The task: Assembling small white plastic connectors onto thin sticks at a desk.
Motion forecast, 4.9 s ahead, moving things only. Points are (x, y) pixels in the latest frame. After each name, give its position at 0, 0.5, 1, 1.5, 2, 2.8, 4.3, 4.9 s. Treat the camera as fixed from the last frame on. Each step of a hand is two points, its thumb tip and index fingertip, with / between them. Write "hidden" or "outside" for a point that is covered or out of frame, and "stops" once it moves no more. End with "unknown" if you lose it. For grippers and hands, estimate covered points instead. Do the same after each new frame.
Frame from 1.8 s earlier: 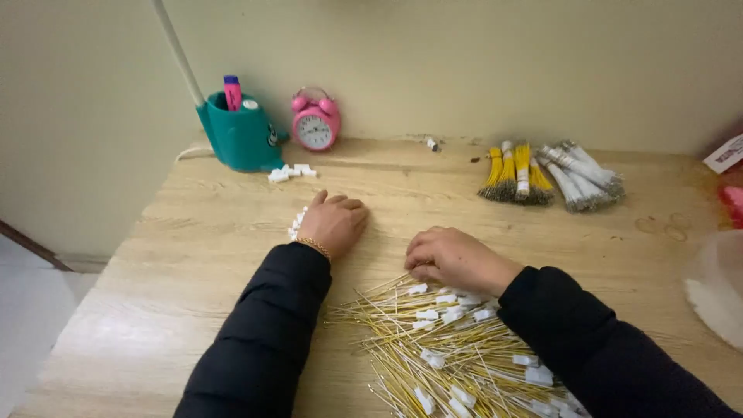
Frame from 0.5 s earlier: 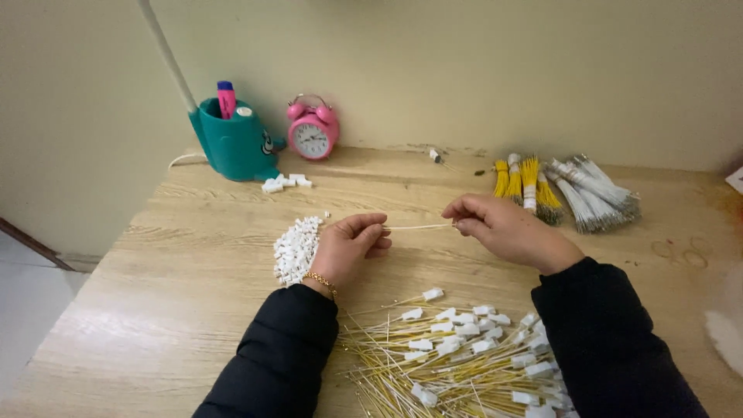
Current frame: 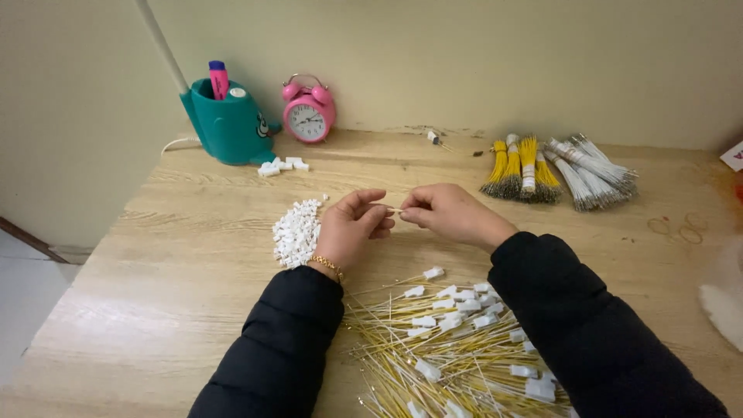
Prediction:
yellow and white wire pair with white plug: (401, 210) (402, 198) (403, 212) (406, 204) (404, 198) (412, 207) (418, 211) (428, 211)
left hand: (382, 209)/(382, 192) (380, 213)/(382, 191) (383, 211)/(388, 199) (361, 199)/(367, 193) (362, 200)/(367, 193) (327, 195)/(319, 182) (380, 211)/(384, 202) (383, 213)/(388, 212)
right hand: (401, 216)/(402, 217) (410, 204)/(409, 204) (411, 214)/(409, 215) (441, 181)/(431, 199) (440, 196)/(439, 190) (414, 211)/(412, 213) (410, 213)/(410, 209) (412, 212)/(411, 206)

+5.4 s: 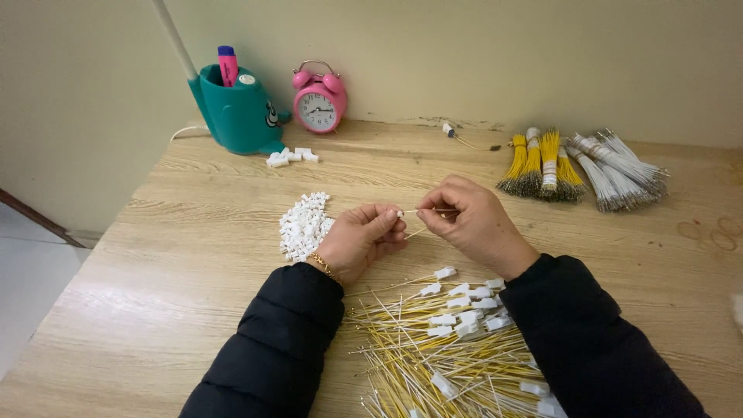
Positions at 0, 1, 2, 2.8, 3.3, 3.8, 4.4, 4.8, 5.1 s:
yellow and white wire pair with white plug: (441, 211) (442, 214) (437, 218) (420, 213) (427, 206) stops
left hand: (395, 212)/(400, 214) (396, 215)/(400, 221) (396, 212)/(398, 210) (385, 207)/(383, 198) (386, 207)/(384, 198) (389, 209)/(388, 199) stops
right hand: (422, 214)/(421, 211) (424, 217)/(422, 216) (415, 222)/(419, 221) (410, 222)/(407, 222) (413, 216)/(418, 217) stops

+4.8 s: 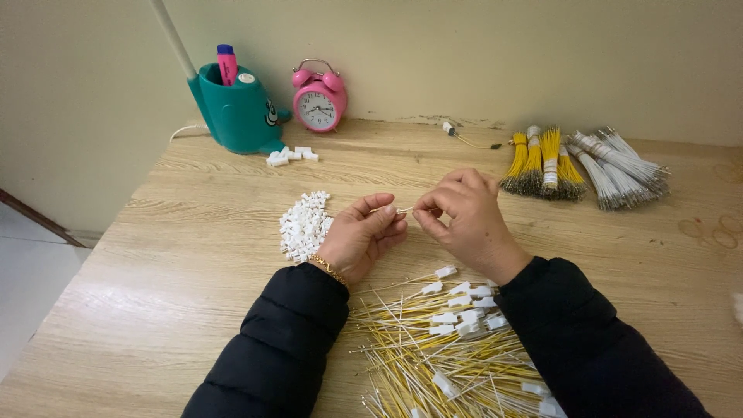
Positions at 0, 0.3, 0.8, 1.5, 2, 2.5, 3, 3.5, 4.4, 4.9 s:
yellow and white wire pair with white plug: (407, 280) (407, 280) (407, 280) (407, 280) (407, 280) (407, 280) (409, 272) (439, 254) (437, 261) (437, 261)
small white plastic connector: (395, 210) (396, 211) (398, 210) (397, 211) (400, 213) (385, 203) (376, 201) stops
left hand: (391, 208)/(390, 198) (391, 209)/(390, 199) (394, 209)/(393, 200) (393, 209)/(391, 199) (396, 210)/(396, 200) (382, 203)/(379, 195) (374, 209)/(375, 194) (370, 212)/(374, 195) (378, 207)/(376, 196) (375, 203)/(374, 193)
right hand: (416, 212)/(420, 213) (414, 213)/(418, 214) (414, 213)/(419, 213) (412, 212)/(414, 214) (411, 214)/(417, 216) (438, 257)/(437, 249) (448, 273)/(449, 264) (469, 248)/(471, 242) (457, 204)/(456, 197) (462, 189)/(461, 182)

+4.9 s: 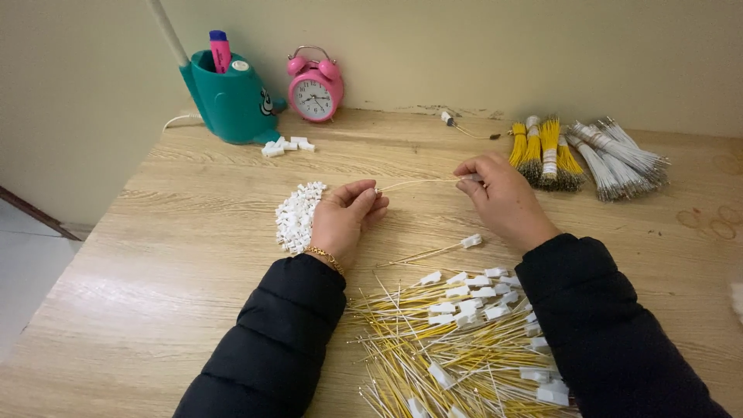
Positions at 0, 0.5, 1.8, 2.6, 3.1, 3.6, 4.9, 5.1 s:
yellow and white wire pair with white plug: (435, 252) (435, 252) (435, 252) (435, 252) (435, 252) (435, 252) (430, 186) (429, 185)
right hand: (461, 179)/(460, 172) (464, 174)/(458, 166) (480, 154)/(469, 169) (479, 158)/(468, 172) (474, 164)/(466, 180) (465, 191)/(474, 170) stops

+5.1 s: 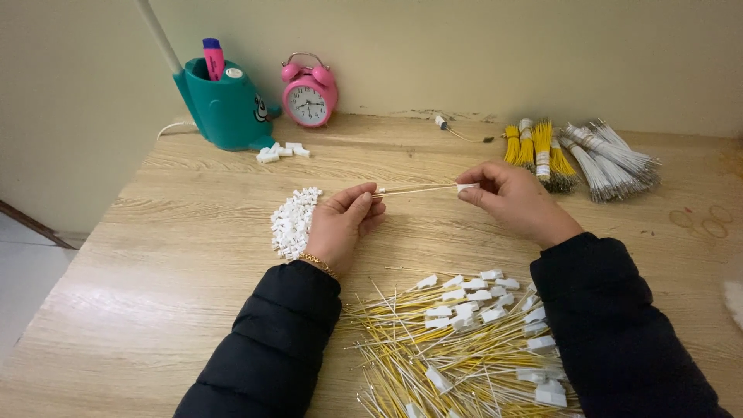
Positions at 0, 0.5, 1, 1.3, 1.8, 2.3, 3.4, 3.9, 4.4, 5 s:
yellow and white wire pair with white plug: (424, 189) (417, 191) (412, 190) (404, 195) (396, 206) (412, 195) (417, 202) (415, 205) stops
left hand: (367, 197)/(372, 186) (367, 199)/(365, 182) (368, 197)/(361, 182) (375, 199)/(367, 184) (384, 205)/(380, 189) (319, 187)/(319, 177) (358, 210)/(366, 201) (369, 223)/(369, 221) (370, 229)/(372, 223) (378, 206)/(382, 204)
right hand: (464, 197)/(461, 185) (466, 187)/(461, 181) (464, 191)/(459, 183) (432, 197)/(430, 189) (402, 204)/(402, 208) (419, 200)/(419, 204) (421, 203)/(419, 202) (413, 206)/(409, 205) stops

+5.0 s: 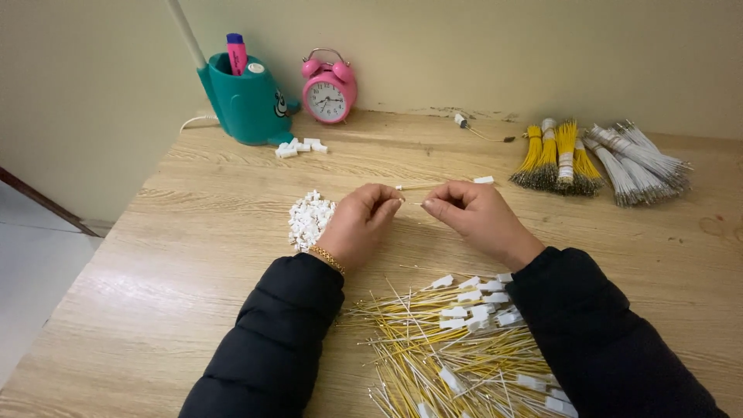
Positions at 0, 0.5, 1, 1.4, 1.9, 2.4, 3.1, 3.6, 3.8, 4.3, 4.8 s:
yellow and white wire pair with white plug: (434, 206) (437, 206) (439, 208) (438, 207) (440, 209) (450, 216) (449, 217) (447, 221) (445, 222) (449, 214) (430, 199)
small white plastic connector: (402, 200) (408, 205) (410, 207) (408, 207) (407, 206) (411, 215) (412, 218) (417, 224) (416, 224) (416, 212) (403, 193)
left hand: (396, 203)/(400, 201) (401, 205)/(408, 206) (404, 207)/(410, 208) (404, 207)/(410, 209) (403, 207)/(409, 208) (405, 216)/(411, 218) (406, 219)/(411, 222) (411, 223)/(413, 223) (411, 225)/(414, 224) (413, 216)/(417, 208) (401, 195)/(402, 189)
right hand: (427, 204)/(423, 206) (430, 201)/(429, 210) (431, 202)/(433, 213) (431, 202)/(427, 200) (436, 203)/(427, 203) (433, 215)/(431, 219) (431, 216)/(431, 220) (426, 222)/(435, 227) (425, 223)/(433, 229) (429, 213)/(428, 214) (439, 197)/(431, 199)

